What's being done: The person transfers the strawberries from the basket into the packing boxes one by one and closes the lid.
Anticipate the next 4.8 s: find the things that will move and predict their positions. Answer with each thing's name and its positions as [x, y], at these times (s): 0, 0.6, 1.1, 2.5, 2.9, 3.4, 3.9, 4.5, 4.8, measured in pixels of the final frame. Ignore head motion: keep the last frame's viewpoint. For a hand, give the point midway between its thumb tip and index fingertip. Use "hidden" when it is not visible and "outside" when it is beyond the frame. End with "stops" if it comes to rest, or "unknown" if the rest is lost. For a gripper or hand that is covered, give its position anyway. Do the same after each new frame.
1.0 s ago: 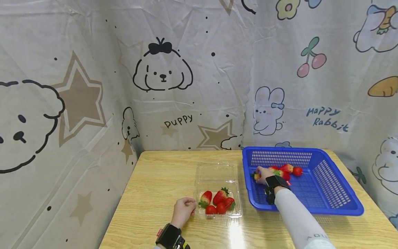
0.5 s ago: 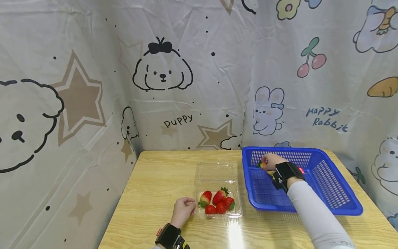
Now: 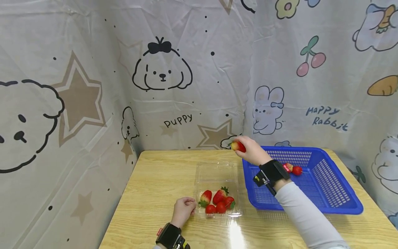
red strawberry with pale shoulder: [238, 147] [213, 171] [209, 188] [212, 194] stops
red strawberry with broad green leaves: [281, 174] [281, 174] [281, 174] [281, 174] [281, 174] [281, 174] [279, 178] [280, 175] [274, 161]
right hand: [229, 146] [206, 169] [202, 188] [234, 158] [264, 147] [271, 167] [270, 178] [271, 177] [266, 161]

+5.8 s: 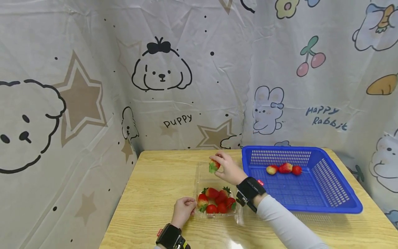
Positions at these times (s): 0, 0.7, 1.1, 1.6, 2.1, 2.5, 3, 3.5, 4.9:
red strawberry with broad green leaves: [215, 165] [206, 196] [206, 196] [205, 193] stops
strawberry with yellowish end: [272, 169] [272, 169] [272, 169] [272, 169] [271, 170] [271, 170] [271, 170] [271, 174] [238, 155]
right hand: [208, 163] [201, 193] [201, 194] [206, 184] [240, 147] [259, 156] [261, 169] [262, 174] [229, 156]

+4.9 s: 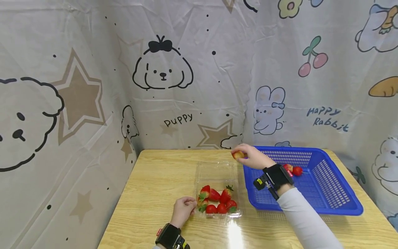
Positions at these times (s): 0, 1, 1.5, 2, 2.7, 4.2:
strawberry with yellowish end: [238, 155] [222, 196] stops
right hand: [229, 155] [214, 195] [213, 196] [218, 183] [266, 150] [274, 173]

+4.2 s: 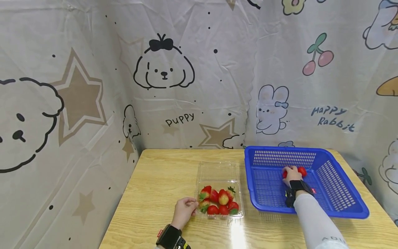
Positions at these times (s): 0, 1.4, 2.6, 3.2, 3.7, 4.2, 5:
large red strawberry with pale top: [286, 174] [241, 157] [213, 195] stops
right hand: [277, 174] [232, 158] [207, 195] [207, 199] [218, 184] [266, 151] unknown

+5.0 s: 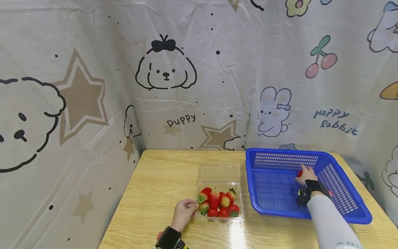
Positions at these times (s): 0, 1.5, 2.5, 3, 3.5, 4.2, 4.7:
small round red strawberry: hidden [285, 163] [223, 198] [221, 206] stops

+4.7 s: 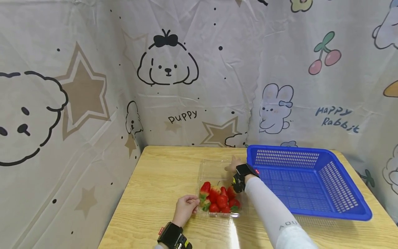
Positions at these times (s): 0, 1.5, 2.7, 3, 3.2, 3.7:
right hand: [223, 162] [235, 158] [239, 198] [238, 203] stops

